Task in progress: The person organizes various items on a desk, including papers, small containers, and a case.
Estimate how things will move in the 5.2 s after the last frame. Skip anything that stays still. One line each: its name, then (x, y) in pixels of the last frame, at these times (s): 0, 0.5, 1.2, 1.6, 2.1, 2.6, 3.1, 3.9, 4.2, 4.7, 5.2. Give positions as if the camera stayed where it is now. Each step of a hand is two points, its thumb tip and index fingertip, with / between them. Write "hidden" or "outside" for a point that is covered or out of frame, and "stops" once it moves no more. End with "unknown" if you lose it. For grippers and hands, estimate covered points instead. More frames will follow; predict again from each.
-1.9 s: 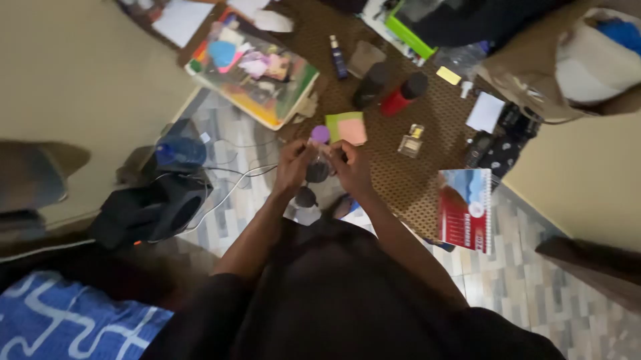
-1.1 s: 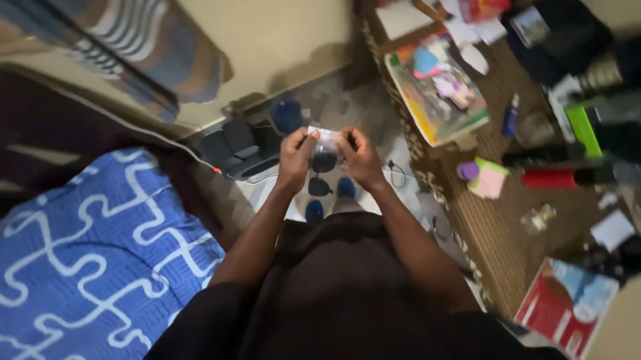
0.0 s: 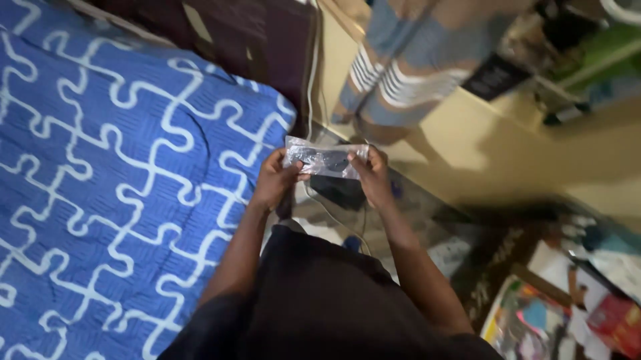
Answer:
sunglasses in clear plastic sleeve: (325, 159) (236, 28) outside outside outside outside hidden hidden hidden hidden hidden
left hand: (300, 162)/(300, 153) (206, 23)/(206, 24) outside outside outside (259, 16)/(258, 1) (403, 175)/(408, 178) outside outside outside outside
right hand: (352, 155)/(352, 151) (264, 30)/(263, 29) outside outside outside (274, 12)/outside (398, 199)/(412, 194) outside outside outside outside

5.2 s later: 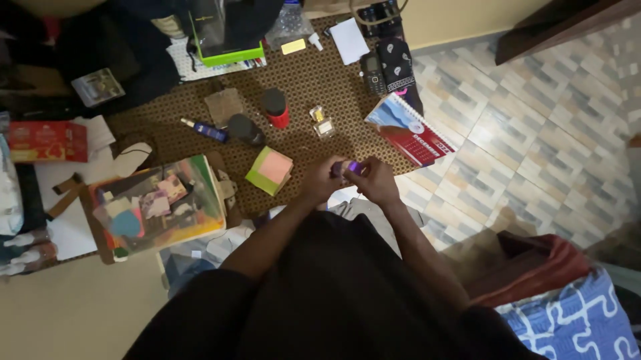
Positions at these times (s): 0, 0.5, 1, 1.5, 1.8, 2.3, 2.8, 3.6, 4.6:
small jar with purple lid: (348, 169) (383, 154) stops
small perfume bottle with gold cap: (322, 122) (321, 116) (293, 168) (257, 151) (257, 146) (224, 136) (131, 63) (136, 45) (135, 63)
black spray can: (246, 131) (246, 131) (246, 131) (240, 126) (240, 119) (209, 109) (117, 32) (140, 15) (131, 16)
red spray can with black cap: (275, 109) (275, 109) (275, 109) (281, 115) (277, 118) (236, 103) (173, 35) (167, 17) (172, 23)
left hand: (345, 176)/(345, 159) (334, 125)/(312, 111) (302, 174)/(291, 158) (270, 158)/(258, 136) (264, 158)/(258, 127) (236, 139)/(231, 124) (154, 80)/(145, 52) (161, 71)/(161, 48) (168, 77)/(158, 64)
right hand: (347, 172)/(359, 169) (373, 157)/(391, 140) (299, 127)/(303, 94) (275, 128)/(269, 103) (273, 133)/(265, 108) (234, 125)/(216, 93) (167, 41)/(155, 3) (154, 30)/outside (176, 36)/outside

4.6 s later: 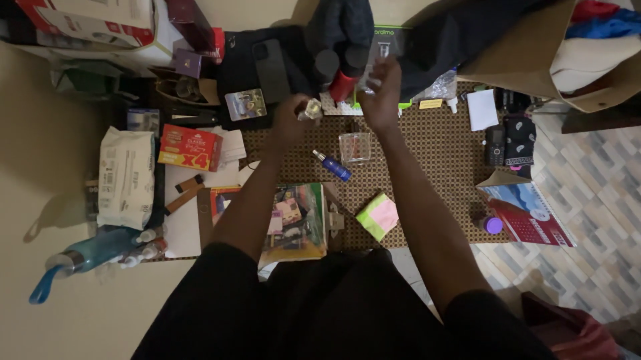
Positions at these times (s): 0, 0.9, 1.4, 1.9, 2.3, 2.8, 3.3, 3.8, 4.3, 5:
small perfume bottle with gold cap: (311, 110) (325, 103) (326, 102) (330, 101) (330, 101) (330, 101) (330, 101) (330, 101) (328, 104) (340, 111)
large square clear glass bottle: (355, 147) (355, 147) (355, 147) (353, 147) (362, 152) (398, 90) (392, 29) (389, 27) (389, 35) (389, 35)
left hand: (321, 120)/(314, 105) (321, 123)/(322, 104) (323, 118)/(320, 102) (345, 147)/(335, 134) (351, 152)/(348, 135) (346, 144)/(346, 132) (353, 127)/(355, 118) (340, 126)/(336, 119) (332, 111)/(320, 105) (336, 117)/(329, 111)
right hand: (353, 93)/(375, 62) (334, 109)/(335, 99) (368, 131)/(373, 126) (347, 154)/(372, 139) (364, 160)/(375, 146) (403, 101)/(408, 83) (399, 29)/(404, 19) (399, 43)/(410, 9) (345, 118)/(348, 103) (341, 115)/(350, 103)

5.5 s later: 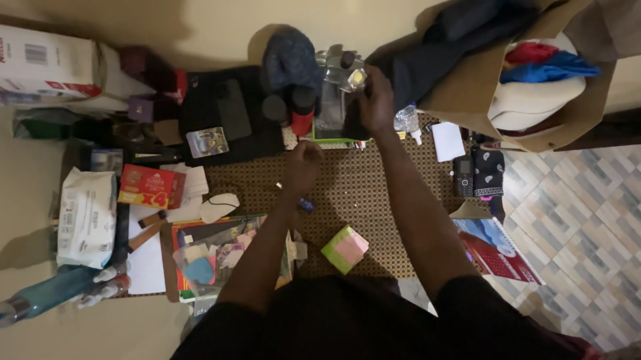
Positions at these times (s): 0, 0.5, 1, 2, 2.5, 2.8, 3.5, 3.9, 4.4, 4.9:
black fabric bag: (446, 50) (446, 50) (432, 69) (474, 204) (531, 204) (563, 189) outside (589, 63) (565, 71) (522, 87)
left hand: (322, 156)/(319, 153) (321, 157)/(320, 154) (330, 163)/(329, 156) (374, 150)/(382, 141) (461, 191)/(460, 153) (415, 164)/(400, 151) (515, 177)/(498, 159) outside (579, 75)/outside (575, 52)/outside
right hand: (359, 88)/(365, 69) (367, 90)/(368, 72) (440, 50)/(454, 22) (518, 238)/(591, 212) outside outside outside outside outside (598, 51)/(633, 6)

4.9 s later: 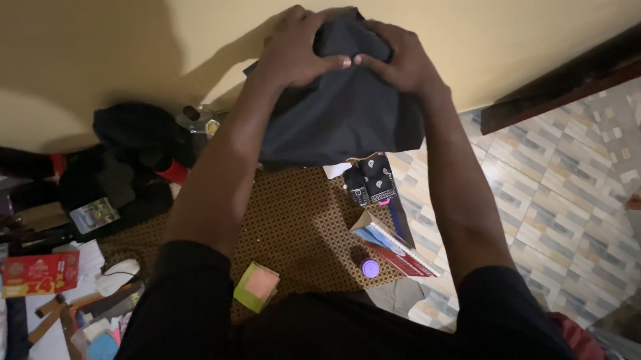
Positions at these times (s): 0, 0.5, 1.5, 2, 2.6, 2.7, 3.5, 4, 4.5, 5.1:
black fabric bag: (340, 100) (340, 96) (343, 78) (342, 81) (351, 91) (339, 105) stops
green and pink sticky note pads: (256, 286) (256, 286) (256, 286) (256, 286) (256, 286) (256, 286) (260, 285) (287, 267) (393, 183) (374, 173)
left hand: (344, 65)/(328, 12) (337, 52)/(319, 3) (316, 124)/(328, 75) (318, 142)/(317, 81) (313, 180)/(314, 123) (316, 185)/(297, 122) (260, 279)/(245, 259) (274, 267)/(268, 256) (262, 238)/(273, 235) (303, 237)/(300, 232)
right hand: (358, 62)/(366, 22) (350, 60)/(344, 9) (371, 135)/(388, 98) (375, 132)/(406, 97) (370, 167)/(428, 116) (370, 174)/(424, 126) (290, 282)/(291, 277) (297, 278)/(295, 266) (394, 189)/(397, 184) (394, 187)/(404, 173)

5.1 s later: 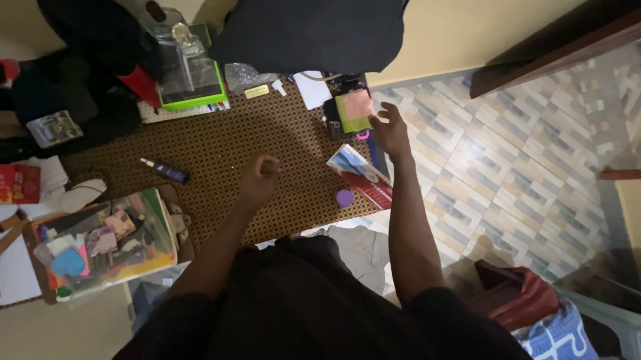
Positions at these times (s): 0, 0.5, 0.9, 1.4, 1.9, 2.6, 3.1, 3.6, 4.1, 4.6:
small blue spray bottle: (167, 171) (167, 171) (167, 171) (156, 168) (171, 93) (186, 44) (191, 47) stops
clipboard stacked with books and clear pouch: (107, 243) (107, 243) (107, 243) (107, 243) (107, 243) (107, 243) (107, 243) (103, 242) (124, 238) (125, 238)
left hand: (278, 167)/(275, 163) (229, 184)/(224, 174) (139, 233)/(131, 226) (90, 261)/(88, 257) (99, 212)/(99, 206) (123, 188)/(124, 183) (95, 212)/(90, 202) (63, 261)/(50, 268) (84, 251)/(85, 254) (68, 266)/(58, 280)
right hand: (373, 118)/(384, 105) (252, 181)/(246, 163) (174, 203)/(171, 188) (151, 183)/(157, 170) (154, 103)/(157, 91) (176, 58)/(180, 43) (186, 109)/(194, 97) (172, 215)/(181, 207) (187, 212)/(192, 208) (200, 206)/(202, 205)

